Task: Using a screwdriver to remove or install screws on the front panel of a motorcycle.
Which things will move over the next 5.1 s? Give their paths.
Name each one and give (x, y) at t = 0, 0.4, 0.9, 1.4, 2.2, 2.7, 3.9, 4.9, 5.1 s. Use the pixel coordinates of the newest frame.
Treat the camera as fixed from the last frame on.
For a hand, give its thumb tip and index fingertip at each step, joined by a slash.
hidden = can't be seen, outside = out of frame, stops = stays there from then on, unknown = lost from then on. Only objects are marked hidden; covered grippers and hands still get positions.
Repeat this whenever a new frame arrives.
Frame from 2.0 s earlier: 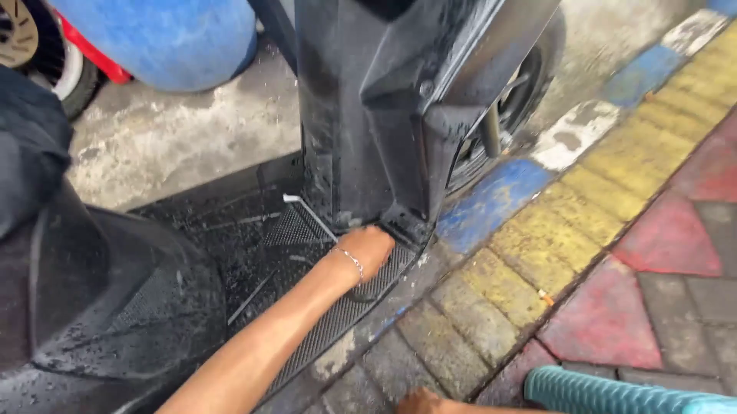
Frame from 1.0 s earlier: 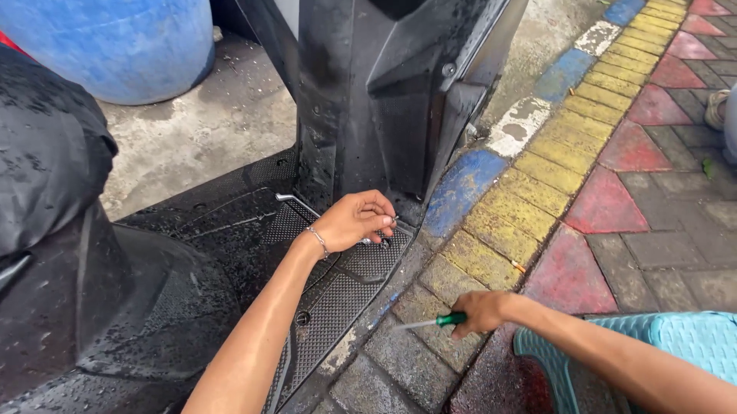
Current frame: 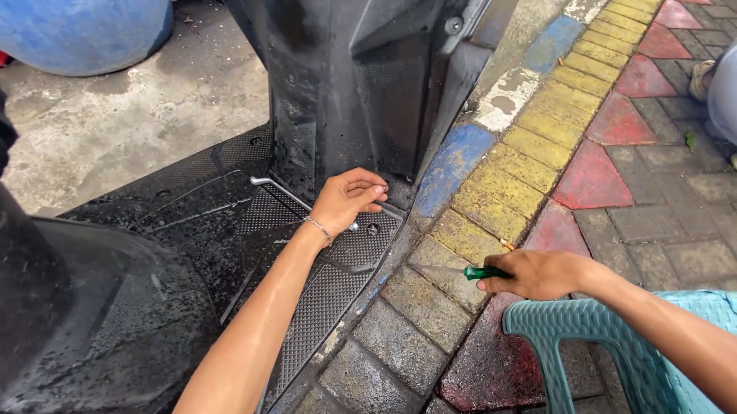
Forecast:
green-handled screwdriver: (466, 273) (480, 280) (472, 274) (473, 259) (436, 252) (412, 261) (377, 205) (346, 225) (344, 222)
small metal screw: (385, 190) (411, 188) (410, 183) (409, 180) (410, 180) hidden hidden hidden hidden
left hand: (383, 190)/(385, 183) (404, 184)/(409, 181) (404, 181)/(403, 179) (406, 180)/(402, 186) (410, 179)/(407, 201) (422, 212)/(418, 233) (388, 199)/(389, 218) (391, 197)/(384, 202) (389, 198)/(381, 201)
right hand: (482, 285)/(491, 285) (501, 287)/(505, 292) (488, 282)/(491, 281) (489, 268)/(494, 275) (459, 329)/(424, 270) (410, 319)/(391, 263) (428, 197)/(425, 173) (423, 199)/(423, 170) (416, 200)/(416, 204)

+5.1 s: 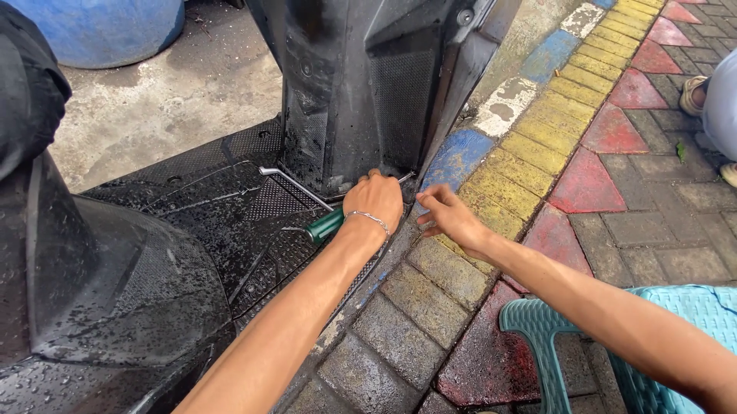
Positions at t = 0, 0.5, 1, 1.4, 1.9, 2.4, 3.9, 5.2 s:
green-handled screwdriver: (348, 214) (348, 204) (346, 200) (365, 192) (360, 194) (370, 205) stops
left hand: (393, 191)/(384, 195) (397, 181)/(388, 184) (395, 184)/(395, 181) (396, 192)/(379, 187) (376, 199)/(358, 214) (391, 213)/(366, 225) (380, 224)/(357, 223) (369, 202)/(358, 197)
right hand: (419, 193)/(418, 198) (406, 181)/(397, 190) (399, 171)/(392, 180) (399, 172)/(394, 183) (403, 173)/(395, 183) (402, 175)/(395, 178) (400, 171)/(393, 180) (399, 177)/(386, 174)

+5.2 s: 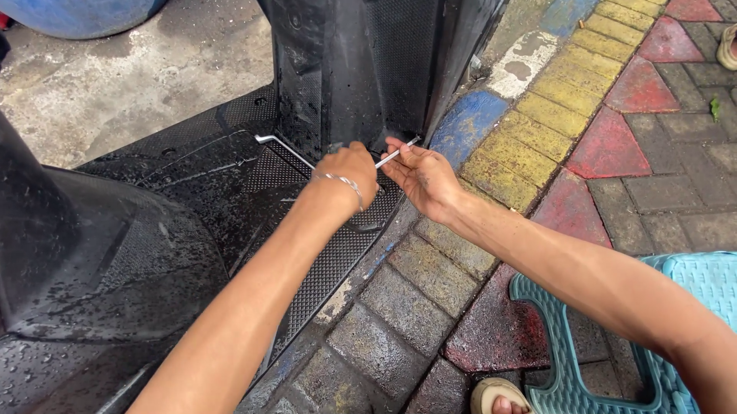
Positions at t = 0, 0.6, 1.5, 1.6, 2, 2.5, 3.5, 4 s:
green-handled screwdriver: (371, 169) (371, 176) (370, 171) (371, 171) (365, 186) (368, 166) (373, 159) (375, 156)
left hand: (370, 172)/(359, 167) (379, 195)/(366, 157) (374, 185)/(362, 150) (370, 183)/(359, 149) (381, 186)/(362, 197) (371, 183)/(362, 179) (382, 186)/(388, 181) (381, 170)/(374, 169)
right hand: (402, 144)/(388, 141) (403, 141)/(388, 140) (396, 145)/(386, 151) (395, 146)/(385, 152) (397, 149)/(389, 149) (400, 144)/(386, 160) unknown

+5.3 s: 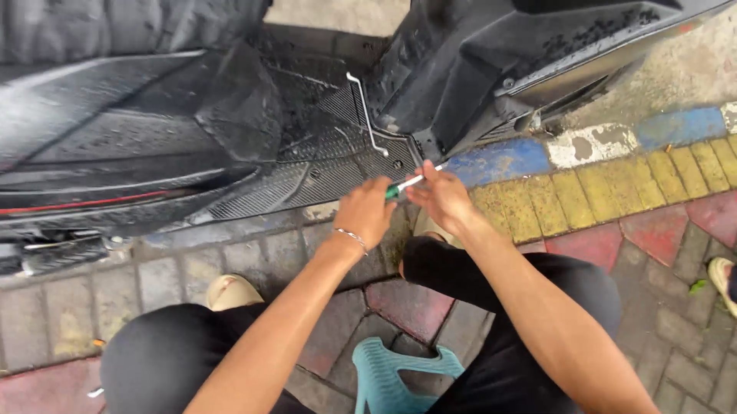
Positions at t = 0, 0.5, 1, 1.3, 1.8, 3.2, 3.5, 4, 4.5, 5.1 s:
green-handled screwdriver: (400, 187) (394, 168) (394, 163) (395, 163) (396, 165) (393, 146) (393, 155) (393, 152) (397, 154) (395, 159)
left hand: (390, 209)/(387, 189) (365, 180)/(365, 169) (363, 181)/(367, 167) (364, 179)/(368, 169) (353, 167)/(360, 172) (360, 147)/(356, 139) (355, 154)/(351, 159) (361, 161)/(362, 146) (360, 158)/(366, 148) (353, 151)/(358, 163)
right hand: (425, 163)/(413, 175) (423, 152)/(415, 157) (425, 150)/(417, 154) (425, 151)/(418, 155) (427, 149)/(420, 156) (427, 146)/(420, 149) (426, 145)/(418, 150) (423, 142)/(414, 154) (425, 147)/(413, 152) (430, 146)/(421, 150)

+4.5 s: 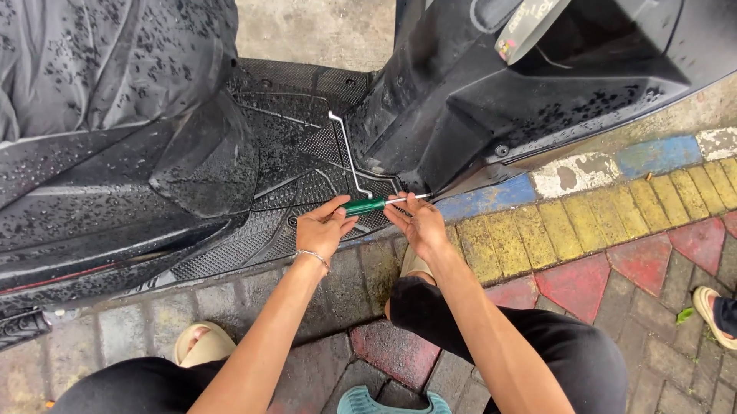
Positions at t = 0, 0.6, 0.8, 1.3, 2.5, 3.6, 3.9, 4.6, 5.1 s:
left hand: (341, 208)/(348, 197) (333, 200)/(339, 209) (342, 205)/(346, 202) (336, 200)/(342, 207) (342, 205)/(346, 217) (339, 202)/(346, 227) (346, 200)/(344, 214) (352, 208)/(349, 213) (352, 209)/(354, 206)

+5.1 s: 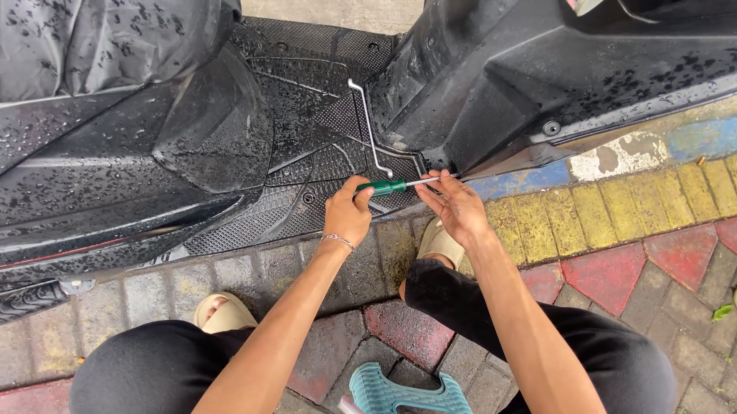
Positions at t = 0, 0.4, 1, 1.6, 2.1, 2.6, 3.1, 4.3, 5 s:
green-handled screwdriver: (402, 184) (399, 192) (401, 195) (401, 198) (350, 252) (297, 181) (322, 187) (457, 140) (545, 90)
left hand: (372, 190)/(374, 186) (377, 203)/(375, 204) (385, 202)/(374, 201) (391, 212)/(374, 211) (344, 286)/(333, 289) (307, 240)/(300, 214) (312, 239)/(303, 204) (491, 183)/(468, 168) (557, 130)/(534, 118)
right hand: (445, 171)/(431, 174) (444, 172)/(431, 176) (446, 171)/(433, 175) (439, 174)/(427, 176) (384, 187)/(380, 189) (405, 186)/(407, 181) (405, 191)/(409, 186) (453, 257)/(468, 231) (453, 275)/(446, 226)

